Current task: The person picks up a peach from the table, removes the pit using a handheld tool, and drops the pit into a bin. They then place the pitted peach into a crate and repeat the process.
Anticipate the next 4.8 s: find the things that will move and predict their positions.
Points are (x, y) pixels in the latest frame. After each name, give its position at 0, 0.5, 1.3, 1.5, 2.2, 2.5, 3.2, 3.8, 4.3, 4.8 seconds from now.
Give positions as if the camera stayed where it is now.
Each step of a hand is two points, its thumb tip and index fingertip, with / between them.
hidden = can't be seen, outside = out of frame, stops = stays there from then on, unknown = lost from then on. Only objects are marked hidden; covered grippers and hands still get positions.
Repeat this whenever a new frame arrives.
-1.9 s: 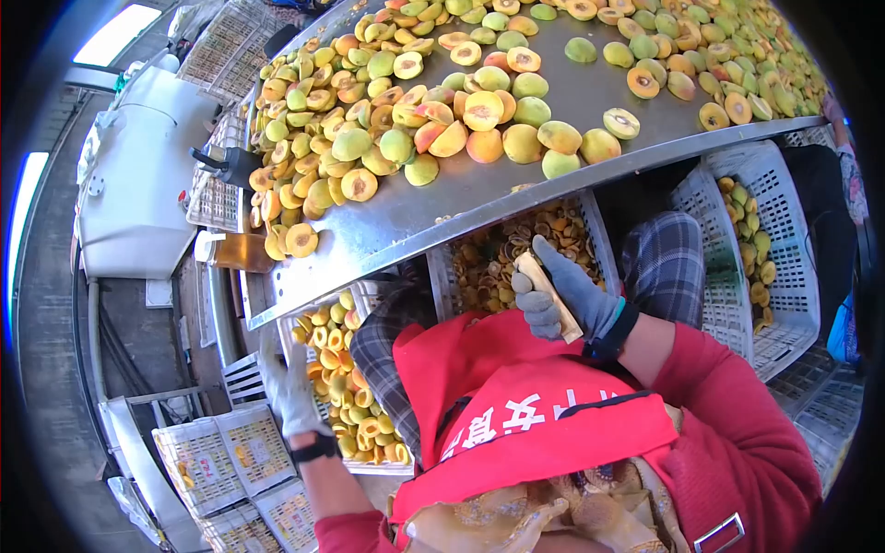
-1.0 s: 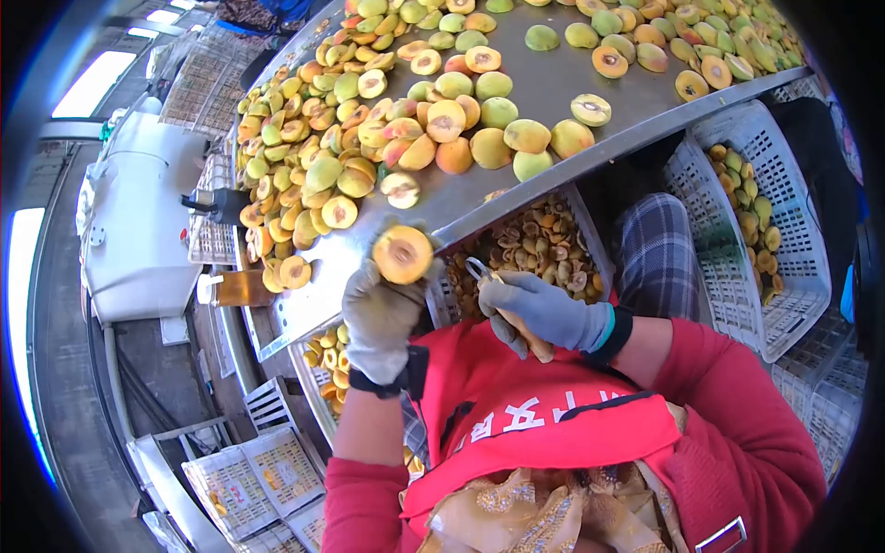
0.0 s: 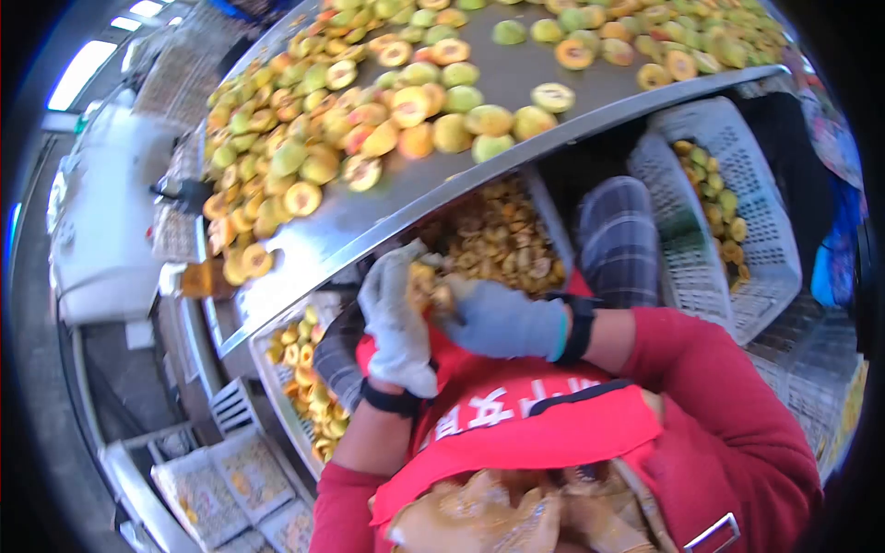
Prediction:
wooden-handled pitting tool: (448, 296) (478, 326) (484, 310) (477, 300) (491, 260) (481, 257) (465, 260) (449, 277) (452, 288) (465, 283)
yellow peach half: (422, 283) (440, 294) (451, 278) (432, 268) hidden hidden hidden hidden hidden hidden
yellow-orange peach half: (303, 199) (303, 199) (303, 199) (303, 199) (303, 199) (303, 199) (372, 239) (417, 275) (425, 278) (426, 259)
left hand: (400, 258)/(418, 249) (446, 265)/(455, 265) (460, 254)/(472, 256) (413, 236)/(438, 233) (242, 373)/(244, 368) (283, 208)/(262, 201) (373, 232)/(362, 212) (374, 271)/(398, 241) (402, 262)/(411, 241) (411, 271)/(404, 231)
right hand: (434, 316)/(434, 299) (453, 336)/(455, 336) (458, 325)/(485, 335) (453, 311)/(478, 320) (468, 237)/(469, 253) (457, 240)/(459, 255) (444, 260)/(447, 267) (436, 294)/(442, 290) (442, 308)/(450, 300) (441, 291)/(442, 297)

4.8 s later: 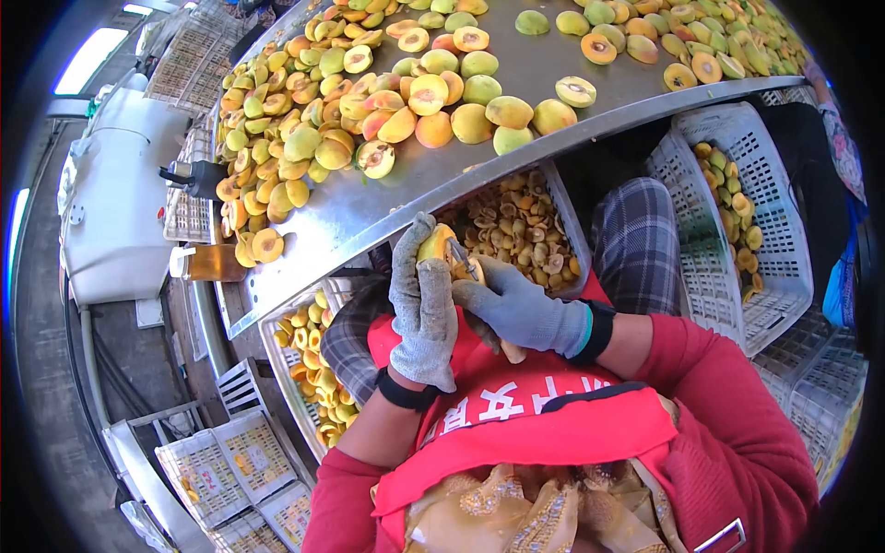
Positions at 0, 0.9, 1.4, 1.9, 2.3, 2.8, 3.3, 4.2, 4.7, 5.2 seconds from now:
wooden-handled pitting tool: (478, 282) (476, 277) (472, 297) (480, 315) (484, 319) (499, 297) (510, 264) (531, 214) (511, 250) (498, 254)
yellow-orange peach half: (440, 254) (443, 269) (456, 277) (457, 288) (454, 277) (419, 267) hidden hidden hidden hidden
green peach half with leaf: (375, 159) (375, 159) (375, 159) (375, 159) (375, 159) (375, 159) (375, 159) (420, 187) (473, 250) (458, 247)
left hand: (423, 268)/(418, 225) (411, 260)/(425, 229) (443, 257)/(453, 240) (468, 258)/(480, 264) (440, 246)/(473, 238) (367, 246)/(419, 223) (289, 367)/(280, 358) (426, 197)/(423, 173) (472, 274)/(451, 231) (472, 273)/(452, 218)
right hand: (454, 290)/(454, 294) (457, 293)/(458, 285) (465, 317)/(464, 299) (470, 334)/(476, 338) (463, 332)/(487, 343) (482, 296)/(483, 305) (504, 206)/(492, 262) (514, 175)/(500, 198) (482, 240)/(475, 247) (469, 263)/(464, 259)

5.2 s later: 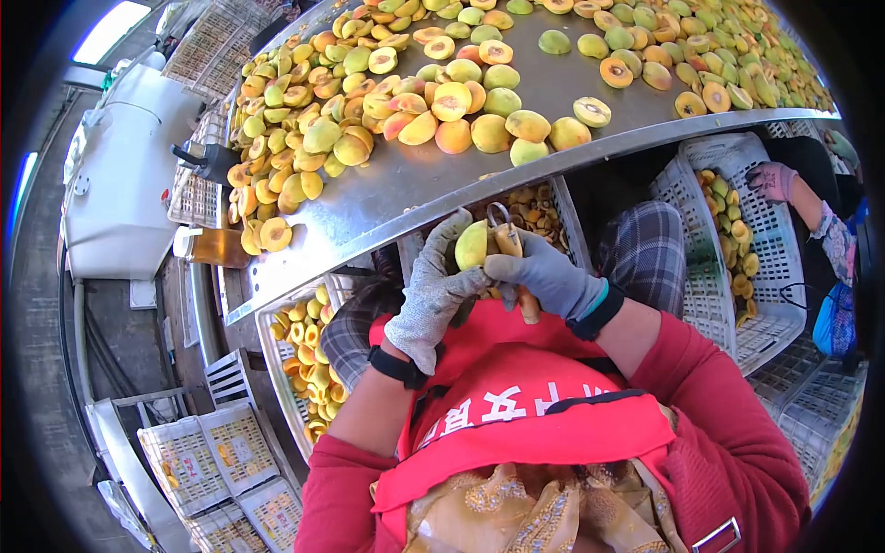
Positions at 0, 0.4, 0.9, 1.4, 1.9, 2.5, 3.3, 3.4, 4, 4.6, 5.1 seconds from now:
wooden-handled pitting tool: (513, 257) (493, 261) (487, 263) (497, 301) (492, 303) (486, 329) (507, 295) (506, 286) (485, 291) (497, 295) (516, 275)
green peach half with leaf: (474, 247) (442, 241) (457, 256) (456, 264) (460, 270) (454, 289) (377, 265) (342, 280) hidden hidden hidden
peach pit with green leaves: hidden hidden hidden hidden hidden hidden (494, 216) (508, 221) (525, 245) stops
left hand: (487, 273)/(470, 221) (408, 240)/(448, 222) (433, 252)/(455, 226) (464, 265)/(469, 235) (477, 272)/(466, 237) (463, 278)/(482, 275) (326, 262)/(367, 228) (297, 280)/(329, 248) (316, 414)/(318, 412) (296, 376)/(289, 371) (407, 165)/(400, 139)
right hand: (486, 263)/(480, 259) (479, 278)/(484, 253) (474, 277)/(483, 257) (474, 315)/(472, 312) (475, 314)/(470, 304) (470, 355)/(488, 359) (482, 256)/(486, 287) (483, 245)/(483, 279) (463, 261)/(468, 279) (473, 265)/(476, 281) (492, 250)/(492, 268)

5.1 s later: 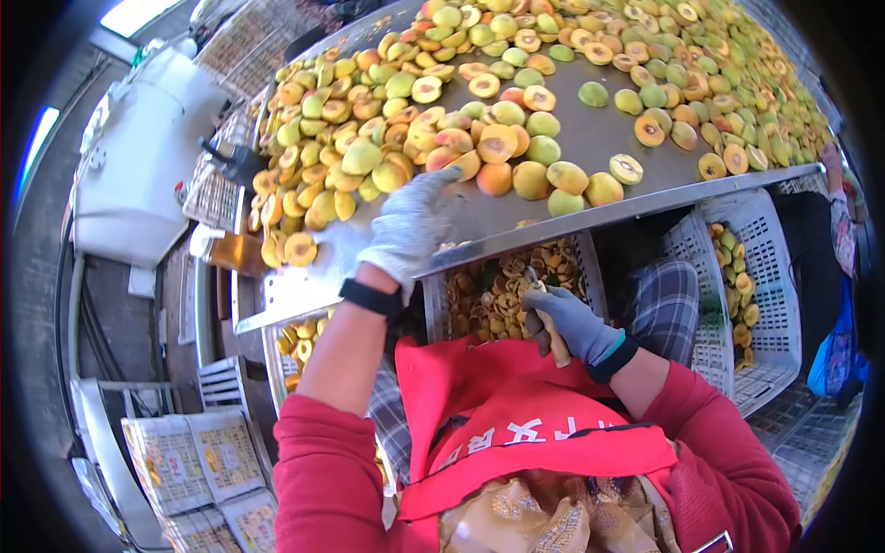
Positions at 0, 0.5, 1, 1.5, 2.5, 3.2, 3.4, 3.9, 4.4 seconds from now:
wooden-handled pitting tool: (549, 321) (562, 300) (531, 309) (525, 326) (519, 355) (495, 377) (490, 379) (498, 401) (517, 407)
orange blushed peach half: (494, 178) (489, 203) (472, 291) (473, 299) (475, 325) (457, 335) (454, 350) (456, 354) (470, 355)
left hand: (458, 204)/(452, 177) (504, 220)/(488, 185) (442, 269)/(482, 255) (459, 316)/(467, 264) (471, 322)/(481, 291) (465, 338)/(457, 313) (477, 359)/(466, 325) (493, 358)/(495, 336) (507, 364)/(516, 345)
right hand: (529, 295)/(527, 312) (543, 277)/(542, 297) (519, 327)/(523, 315) (508, 340)/(509, 343) (499, 361)/(493, 368) (473, 392)/(474, 387) (467, 387)/(470, 371) (475, 424)/(483, 426) (483, 419)/(494, 422)

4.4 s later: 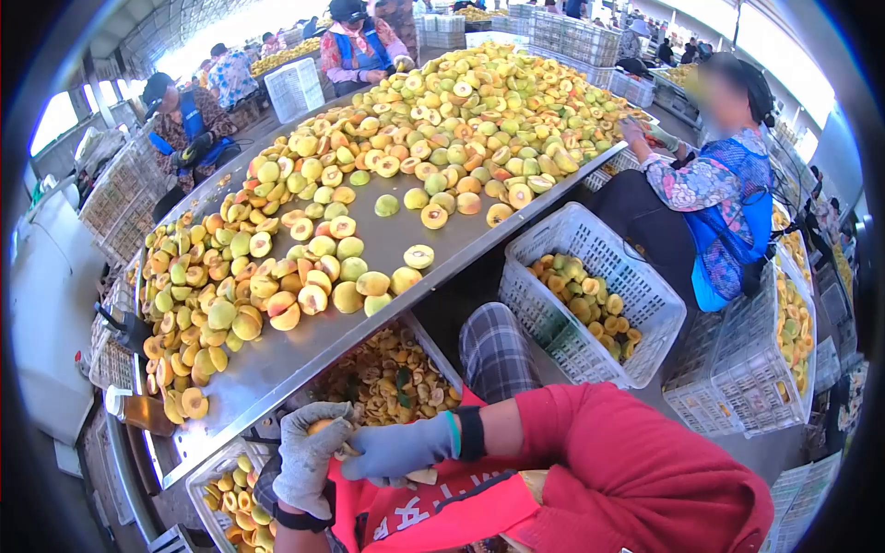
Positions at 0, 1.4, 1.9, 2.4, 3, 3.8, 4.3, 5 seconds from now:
wooden-handled pitting tool: (371, 456) (386, 383) (395, 369) (388, 389) (386, 410) (378, 382) (342, 420) (331, 448)
orange peach half: (285, 317) (285, 317) (289, 315) (341, 375) (359, 411) (354, 414) (312, 429) (304, 448)
left hand: (342, 424)/(347, 411) (223, 448)/(203, 432) (298, 327)/(279, 311) (319, 385)/(324, 371) (302, 355)/(316, 351) (318, 389)/(354, 383) (281, 430)/(295, 405) (290, 446)/(286, 423)
right hand: (347, 472)/(360, 474) (367, 350)/(372, 391) (378, 339)/(366, 370) (369, 350)/(367, 393) (354, 374)/(347, 388) (353, 368)/(353, 369) (333, 432)/(335, 432) (320, 470)/(327, 453)

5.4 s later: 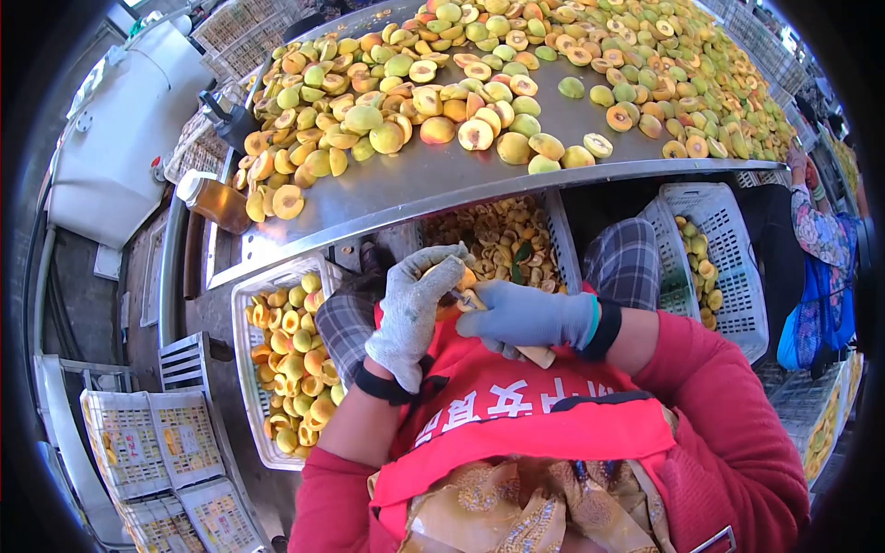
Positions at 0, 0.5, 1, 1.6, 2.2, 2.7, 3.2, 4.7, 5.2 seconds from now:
wooden-handled pitting tool: (484, 312) (483, 309) (501, 307) (512, 303) (550, 255) (544, 242) (552, 228) (491, 297) (487, 310)
orange peach half: (454, 282) (464, 274) (482, 267) (484, 258) (337, 261) hidden hidden hidden hidden
pale yellow peach half: (476, 134) (476, 134) (476, 134) (476, 134) (476, 134) (476, 134) (485, 158) (441, 271) (433, 276)
left hand: (456, 262)/(464, 254) (472, 252)/(476, 247) (488, 251)/(492, 248) (466, 229)/(483, 221) (335, 271)/(316, 240) (427, 148)/(415, 127) (509, 150)/(499, 150) (438, 258)/(446, 242) (420, 254)/(439, 241)
right hand: (463, 325)/(473, 322) (462, 328)/(481, 333) (478, 322)/(492, 329) (477, 300)/(491, 308) (534, 211)/(527, 235) (526, 211)/(521, 227) (540, 199)/(534, 215) (464, 286)/(470, 296) (455, 296)/(464, 310)

